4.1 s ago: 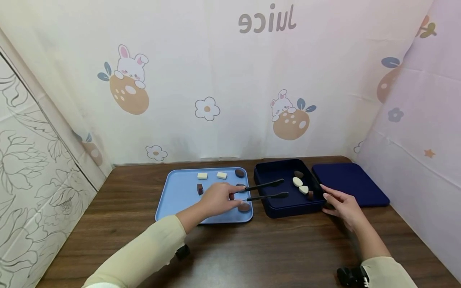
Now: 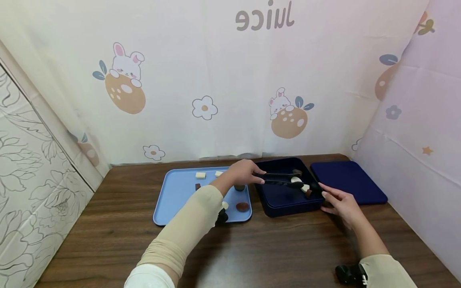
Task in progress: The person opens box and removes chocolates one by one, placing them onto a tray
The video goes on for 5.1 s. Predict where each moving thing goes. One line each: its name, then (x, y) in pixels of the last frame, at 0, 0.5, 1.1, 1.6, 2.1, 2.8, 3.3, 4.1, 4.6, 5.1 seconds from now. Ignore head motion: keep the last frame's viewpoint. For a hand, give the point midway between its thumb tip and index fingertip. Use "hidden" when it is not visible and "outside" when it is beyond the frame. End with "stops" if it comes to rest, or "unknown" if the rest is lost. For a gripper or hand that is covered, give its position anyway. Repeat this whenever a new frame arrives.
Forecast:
black tongs: (277, 178) (275, 180) (266, 182) (254, 189) (240, 192) (217, 193) (202, 199) (178, 211) (174, 216) (174, 215)
white oval chocolate: (296, 181) (297, 182) (289, 182) (279, 186) (265, 189) (241, 188) (226, 192) (202, 203) (197, 207) (198, 207)
left hand: (273, 179) (269, 181) (259, 185) (246, 191) (231, 195) (206, 199) (192, 204) (171, 217) (166, 221) (165, 222)

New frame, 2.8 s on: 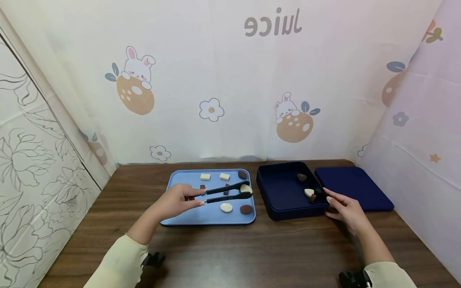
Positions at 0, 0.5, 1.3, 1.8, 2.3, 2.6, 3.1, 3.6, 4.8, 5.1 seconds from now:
black tongs: (222, 194) (207, 199) (184, 211) (179, 216) (179, 215) (179, 213) (185, 210) (199, 207) (252, 202) (261, 199)
white oval chocolate: (246, 190) (231, 193) (207, 203) (202, 208) stops
left hand: (212, 199) (197, 205) (176, 217) (171, 221) (170, 222) (170, 220) (177, 217) (190, 214) (245, 206) (253, 201)

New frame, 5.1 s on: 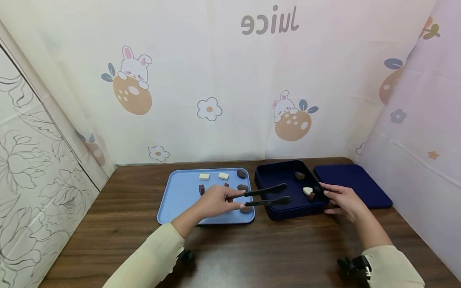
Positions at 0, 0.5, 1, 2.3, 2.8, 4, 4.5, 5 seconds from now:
black tongs: (259, 198) (272, 189) (282, 189) (291, 185) (292, 186) (283, 183) (277, 183) (268, 184)
white heart-shaped chocolate: (308, 190) (308, 190) (308, 190) (308, 190) (307, 188) (302, 184) (298, 183) (292, 182)
left hand: (252, 200) (265, 192) (276, 189) (289, 185) (290, 186) (279, 183) (272, 184) (263, 186)

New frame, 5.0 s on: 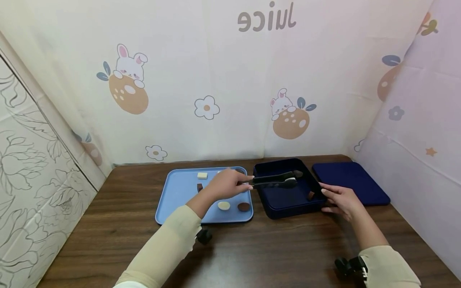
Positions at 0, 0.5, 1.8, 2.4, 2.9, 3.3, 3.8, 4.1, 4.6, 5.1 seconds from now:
black tongs: (266, 182) (252, 187) (200, 185) (178, 182) (171, 183) (168, 185) (165, 187) (164, 188) (164, 187) (165, 184)
white heart-shaped chocolate: (290, 181) (277, 184) (225, 174) (201, 168) (192, 169) (188, 170) (185, 172) (184, 174) stops
left hand: (261, 185) (246, 189) (194, 193) (171, 192) (165, 193) (163, 192) stops

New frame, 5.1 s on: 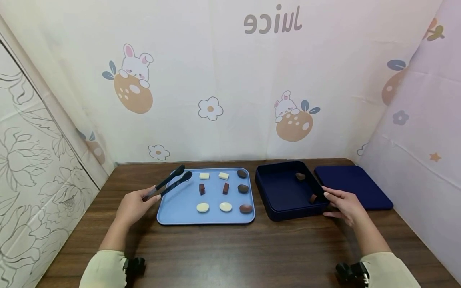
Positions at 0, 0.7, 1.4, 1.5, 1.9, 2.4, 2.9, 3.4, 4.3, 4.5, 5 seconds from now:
black tongs: (168, 184) (182, 185) (206, 190) (209, 190) (228, 197) (246, 200) (262, 201) (275, 197) (289, 192) stops
left hand: (163, 192) (178, 194) (200, 198) (204, 199) (223, 203) (240, 205) (256, 205) (269, 200) (286, 193) (289, 194) (289, 194)

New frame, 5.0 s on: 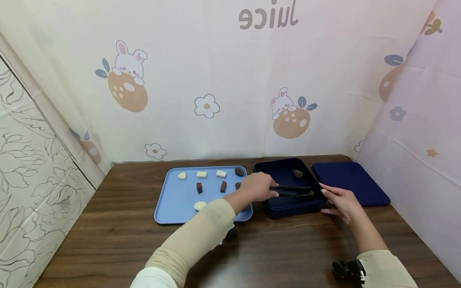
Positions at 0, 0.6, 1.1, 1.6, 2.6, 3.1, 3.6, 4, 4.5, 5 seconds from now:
black tongs: (287, 191) (289, 190) (291, 190) (291, 190) (283, 184) (272, 186) (253, 187) (233, 186) (212, 187) (188, 188)
brown rectangular chocolate: (312, 193) (312, 193) (314, 194) (314, 194) (313, 185) (303, 185) (284, 184) (263, 180) (241, 178) (217, 175)
left hand: (287, 192) (289, 190) (291, 190) (290, 190) (277, 185) (265, 188) (246, 190) (225, 191) (203, 194) (180, 196)

